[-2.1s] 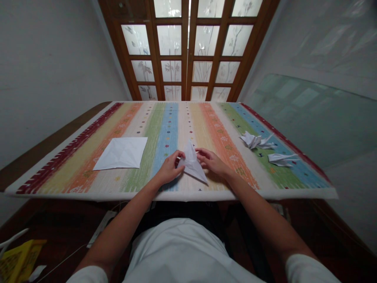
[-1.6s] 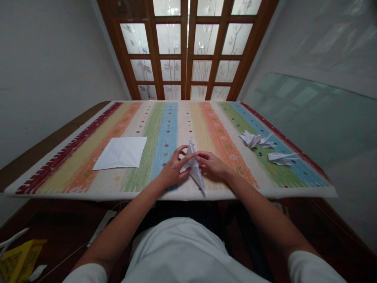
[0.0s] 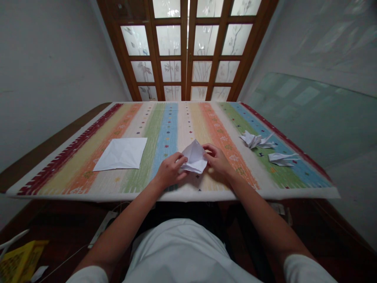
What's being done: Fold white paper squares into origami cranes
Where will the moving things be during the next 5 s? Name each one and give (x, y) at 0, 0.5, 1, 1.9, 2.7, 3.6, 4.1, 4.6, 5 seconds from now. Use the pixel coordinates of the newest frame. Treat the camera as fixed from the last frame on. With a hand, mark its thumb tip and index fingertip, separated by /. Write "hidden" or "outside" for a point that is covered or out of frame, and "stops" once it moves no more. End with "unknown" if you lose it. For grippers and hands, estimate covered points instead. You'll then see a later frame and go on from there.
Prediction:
partly folded white origami paper: (194, 158) (189, 160) (189, 160) (188, 160) (188, 162) (187, 162) (189, 162) (191, 153) (189, 159)
left hand: (186, 169)/(187, 164) (180, 157)/(178, 153) (188, 172)/(190, 168) (182, 163)/(183, 163) (184, 165)/(188, 165) (182, 165)/(185, 162) (184, 168)/(185, 164) (186, 167)/(187, 161) (187, 171)/(186, 167)
right hand: (200, 155)/(198, 151) (198, 154)/(196, 148) (195, 164)/(194, 169) (193, 163)/(192, 156) (194, 159)/(190, 156) (193, 162)/(189, 154) (191, 168)/(189, 151) (198, 160)/(196, 163) (191, 168)/(193, 169)

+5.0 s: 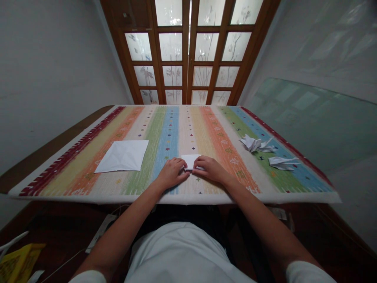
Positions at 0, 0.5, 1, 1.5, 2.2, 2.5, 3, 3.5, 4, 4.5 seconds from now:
left hand: (188, 173)/(186, 170) (184, 166)/(188, 160) (186, 166)/(190, 163) (184, 165)/(188, 159) (183, 162)/(185, 163) (189, 175)/(187, 166) (187, 176)/(188, 163) (188, 177)/(188, 163) (189, 175)/(187, 160) (193, 177)/(188, 158)
right hand: (192, 171)/(194, 172) (193, 166)/(194, 156) (196, 162)/(195, 158) (194, 162)/(189, 163) (197, 160)/(194, 157) (196, 162)/(195, 160) (197, 163)/(196, 160) (198, 159)/(197, 161) (196, 161)/(197, 155) (194, 170)/(196, 158)

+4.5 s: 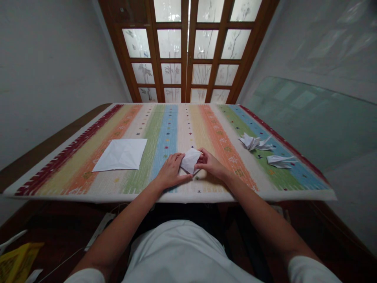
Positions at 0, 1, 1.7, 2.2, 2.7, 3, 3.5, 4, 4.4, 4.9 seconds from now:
partly folded white origami paper: (190, 161) (188, 159) (190, 168) (189, 168) (190, 168) (190, 169) (190, 169) (189, 169) (185, 166) (187, 161)
left hand: (192, 176)/(187, 156) (188, 166)/(187, 158) (180, 167)/(188, 159) (184, 161)/(186, 157) (186, 167)/(189, 158) (184, 169)/(190, 161) (183, 168)/(185, 168) (183, 167)/(186, 165) (179, 165)/(181, 158) (177, 166)/(182, 168)
right hand: (193, 168)/(195, 156) (190, 164)/(188, 159) (194, 163)/(193, 159) (190, 167)/(187, 164) (190, 164)/(187, 164) (190, 166)/(190, 162) (193, 170)/(190, 164) (194, 170)/(190, 170) (192, 174)/(190, 165) (195, 165)/(194, 162)

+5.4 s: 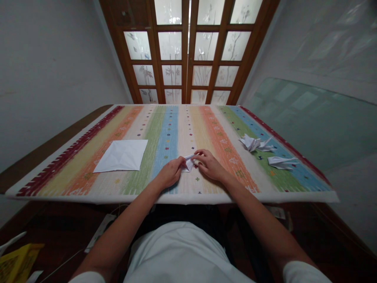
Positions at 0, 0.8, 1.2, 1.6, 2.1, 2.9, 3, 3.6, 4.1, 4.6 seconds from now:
left hand: (181, 167)/(186, 167) (186, 173)/(187, 165) (184, 174)/(190, 163) (181, 175)/(190, 162) (182, 174)/(190, 161) (191, 174)/(189, 154) (191, 173)/(189, 154) (185, 169)/(189, 153) (183, 170)/(190, 155) (181, 162)/(189, 157)
right hand: (198, 163)/(191, 161) (195, 162)/(195, 160) (195, 162)/(195, 161) (195, 165)/(195, 165) (195, 160)/(195, 162) (188, 175)/(185, 164) (188, 174)/(186, 166) (187, 173)/(187, 164) (192, 160)/(193, 153) (193, 165)/(193, 162)

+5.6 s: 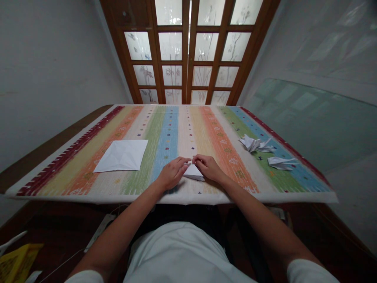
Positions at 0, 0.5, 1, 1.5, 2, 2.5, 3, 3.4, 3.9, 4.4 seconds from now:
partly folded white origami paper: (192, 171) (191, 170) (188, 161) (188, 161) (187, 161) (188, 169) (188, 171) (189, 168) (186, 167) (187, 170)
left hand: (187, 168)/(192, 164) (186, 174)/(188, 169) (184, 164)/(177, 150) (184, 168)/(183, 161) (183, 166)/(184, 163) (179, 165)/(180, 167) (184, 163)/(181, 162) (183, 163)/(186, 166) (183, 165)/(180, 159) (180, 158)/(183, 161)
right hand: (195, 161)/(193, 164) (191, 172)/(193, 166) (193, 169)/(194, 164) (195, 165)/(194, 158) (192, 169)/(193, 166) (194, 167)/(191, 166) (193, 162)/(193, 160) (194, 161)/(194, 161) (190, 171)/(190, 165) (190, 168)/(193, 164)

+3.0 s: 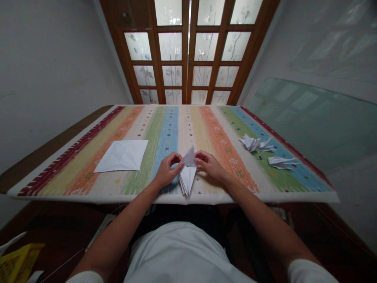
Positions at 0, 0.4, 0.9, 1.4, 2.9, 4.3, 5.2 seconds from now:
partly folded white origami paper: (188, 171) (189, 168) (186, 167) (188, 170) (189, 161) (188, 164) (187, 166)
left hand: (184, 163)/(181, 162) (183, 163)/(186, 166) (183, 165)/(180, 159) (180, 158)/(183, 162) (185, 169)/(186, 164) (182, 168)/(185, 169) (180, 165)/(181, 167)
right hand: (193, 162)/(193, 160) (194, 162)/(194, 161) (190, 171)/(190, 165) (190, 168)/(193, 164) (194, 159)/(193, 161) (194, 168)/(191, 168) (187, 160)/(185, 160)

